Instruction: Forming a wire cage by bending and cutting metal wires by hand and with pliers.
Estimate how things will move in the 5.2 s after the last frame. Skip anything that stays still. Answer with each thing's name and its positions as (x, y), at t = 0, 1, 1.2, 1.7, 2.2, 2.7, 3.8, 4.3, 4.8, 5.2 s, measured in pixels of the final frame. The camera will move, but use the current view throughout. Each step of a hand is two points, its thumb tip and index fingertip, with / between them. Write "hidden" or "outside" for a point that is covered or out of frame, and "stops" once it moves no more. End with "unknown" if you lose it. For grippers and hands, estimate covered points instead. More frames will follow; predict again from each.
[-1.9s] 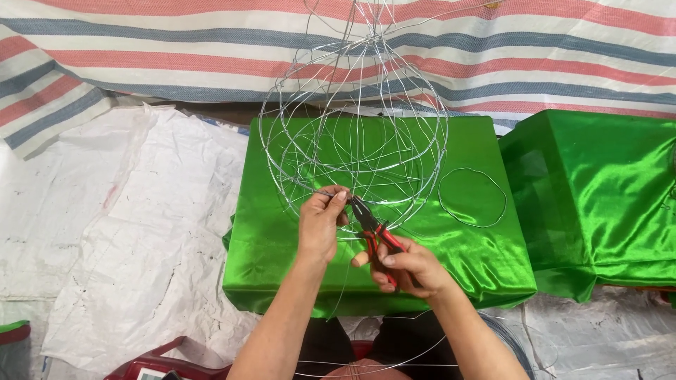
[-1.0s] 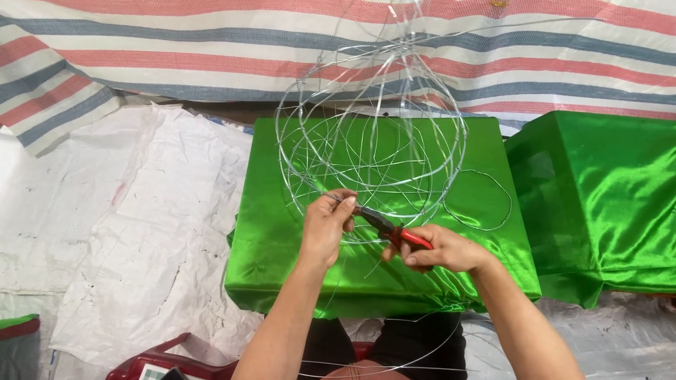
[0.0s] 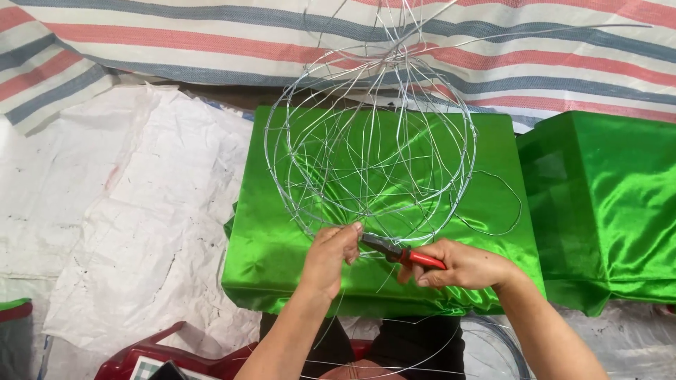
silver wire cage: (372, 142) (383, 148) (384, 146) (379, 146) (393, 142) stops
red and black pliers: (404, 254) (411, 259) (405, 254) (405, 265) (403, 269) (416, 271) (388, 262) (399, 266) (412, 267) (437, 273)
left hand: (358, 225)/(351, 248) (367, 225)/(350, 250) (360, 219)/(357, 238) (354, 217)/(355, 240) (337, 220)/(348, 207) (356, 216)/(366, 210) (365, 233)/(368, 233) (366, 238)/(369, 221) (363, 220)/(370, 205) (359, 231)/(360, 223)
right hand: (415, 287)/(414, 285) (440, 276)/(437, 276) (415, 277)/(425, 277) (405, 295)/(398, 283) (397, 299)/(393, 283) (409, 302)/(404, 285) (388, 287)/(396, 285) (392, 303)/(391, 282) (401, 298)/(396, 279) (427, 308)/(424, 283)

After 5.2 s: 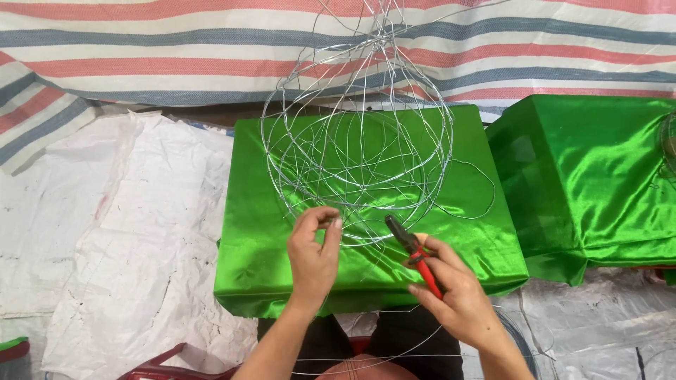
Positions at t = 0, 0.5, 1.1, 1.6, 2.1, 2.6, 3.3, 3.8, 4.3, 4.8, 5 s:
silver wire cage: (357, 137) (357, 137) (356, 138) (354, 137) (351, 137) (358, 139) (358, 139) (368, 142) stops
red and black pliers: (415, 254) (384, 262) (383, 258) (369, 259) (380, 263) (389, 261) (373, 251) (377, 249) (383, 258) (389, 262) (393, 259)
left hand: (337, 223)/(338, 215) (346, 202)/(356, 217) (348, 203)/(353, 197) (346, 202)/(349, 200) (343, 207)/(347, 203) (349, 206)/(353, 203) (346, 206)/(347, 206) (349, 209)/(349, 212) (351, 211)/(353, 205) (348, 211)/(351, 205) (338, 218)/(335, 218)
right hand: (409, 288)/(405, 265) (377, 299)/(371, 279) (370, 286)/(367, 270) (372, 292)/(365, 278) (388, 293)/(386, 288) (402, 295)/(399, 286) (370, 278)/(364, 267) (382, 257)/(384, 251) (382, 285)/(374, 271) (391, 276)/(392, 267) (395, 275)/(395, 263)

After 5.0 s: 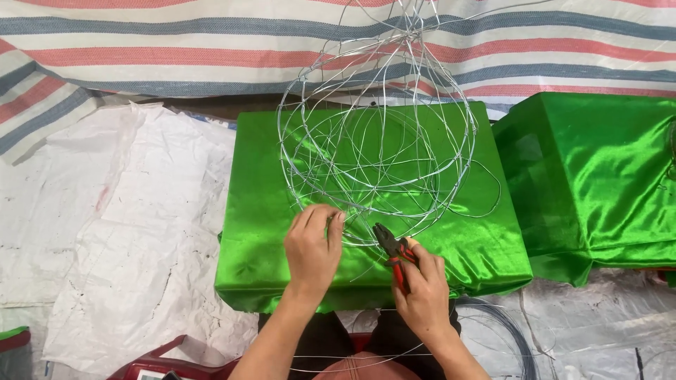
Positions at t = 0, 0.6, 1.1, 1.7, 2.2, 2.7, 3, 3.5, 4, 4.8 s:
red and black pliers: (397, 255) (394, 256) (392, 253) (383, 256) (377, 249) (368, 246) (369, 245) (373, 263) (418, 241) (475, 251)
left hand: (343, 213)/(340, 214) (357, 214)/(356, 209) (356, 215)/(360, 204) (353, 214)/(358, 211) (354, 213)/(352, 218) (345, 221)/(342, 219) (344, 220)/(342, 221) (341, 215)/(348, 211) (353, 217)/(350, 205) (352, 221)/(362, 221)
right hand: (399, 272)/(399, 260) (395, 274)/(395, 264) (397, 279)/(393, 255) (374, 296)/(367, 275) (373, 288)/(368, 268) (368, 286)/(365, 275) (367, 285)/(362, 270) (374, 296)/(359, 277) (426, 248)/(433, 242) (465, 271)/(469, 263)

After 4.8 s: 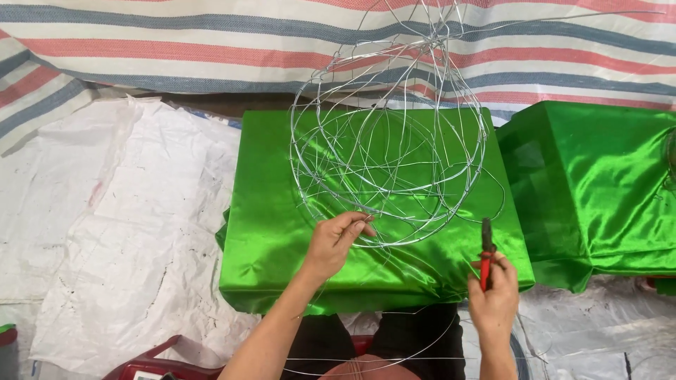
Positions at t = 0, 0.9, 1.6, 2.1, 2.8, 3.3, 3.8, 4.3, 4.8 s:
red and black pliers: (486, 256) (457, 248) stops
left hand: (364, 224)/(374, 224) (355, 229)/(360, 234) (364, 228)/(366, 220) (383, 212)/(375, 196) (361, 214)/(368, 206) (355, 224)/(361, 217) (365, 219)/(373, 222) (365, 215)/(371, 227) (359, 204)/(366, 226)
right hand: (471, 276)/(475, 268) (361, 220)/(359, 204) (377, 230)/(375, 218) (399, 218)/(407, 206) (394, 208)/(384, 207) (398, 211)/(382, 208) (380, 215)/(376, 211) (376, 217)/(371, 211) (361, 222)/(369, 212)

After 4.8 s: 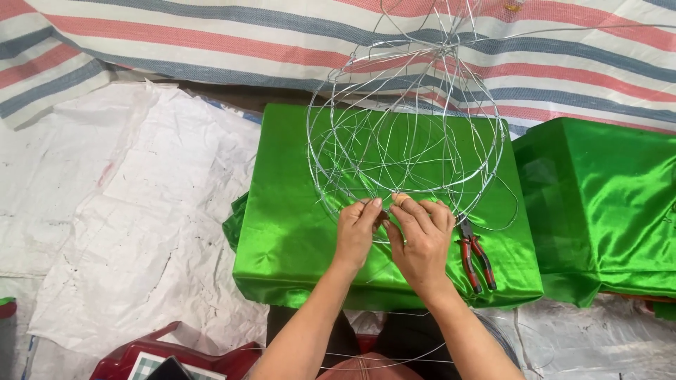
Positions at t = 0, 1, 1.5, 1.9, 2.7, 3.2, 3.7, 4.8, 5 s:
red and black pliers: (473, 254) (473, 254) (473, 254) (473, 254) (469, 252) (470, 253) (473, 252) (423, 272) (403, 244)
left hand: (380, 200)/(386, 222) (382, 199)/(382, 196) (381, 205)/(379, 199) (364, 216)/(361, 216) (369, 204)/(374, 201) (387, 201)/(395, 214) (379, 197)/(387, 218) (370, 208)/(366, 225) (368, 207)/(365, 224)
right hand: (383, 217)/(391, 209) (392, 206)/(380, 204) (386, 206)/(383, 206) (374, 213)/(374, 207) (475, 263)/(492, 256) (478, 268)/(480, 254) (485, 264)/(490, 260) (406, 307)/(399, 299) (385, 281)/(383, 267)

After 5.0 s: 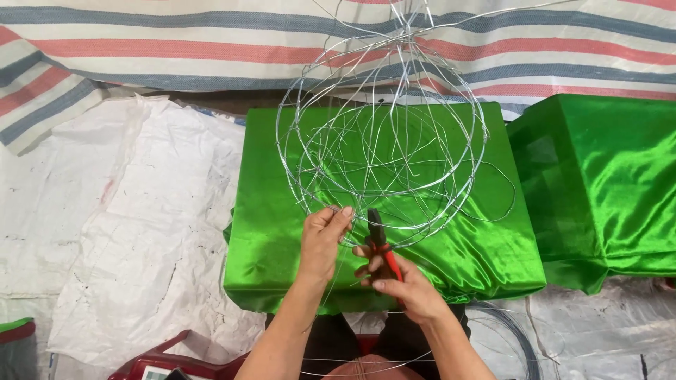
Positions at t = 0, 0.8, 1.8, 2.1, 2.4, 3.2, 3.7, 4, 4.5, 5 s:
silver wire cage: (381, 135) (378, 137) (374, 139) (379, 139) (377, 138) (385, 140) (398, 139) stops
red and black pliers: (381, 251) (371, 248) (376, 182) (382, 195) (370, 190) (355, 203) (394, 189) (385, 230) (451, 267) (410, 275)
left hand: (350, 211)/(348, 228) (342, 216)/(342, 233) (340, 212)/(343, 228) (335, 213)/(338, 227) (335, 211)/(339, 221) (324, 209)/(334, 197) (353, 212)/(360, 210) (360, 215)/(365, 215) (363, 221)/(368, 217) (369, 220)/(372, 215)
right hand: (372, 286)/(371, 272) (379, 281)/(371, 273) (370, 205)/(366, 196) (366, 202)/(369, 199) (348, 206)/(351, 198) (349, 209)/(344, 202) (376, 212)/(388, 194) (375, 270)/(367, 241) (480, 293)/(467, 264) (425, 299)/(421, 272)

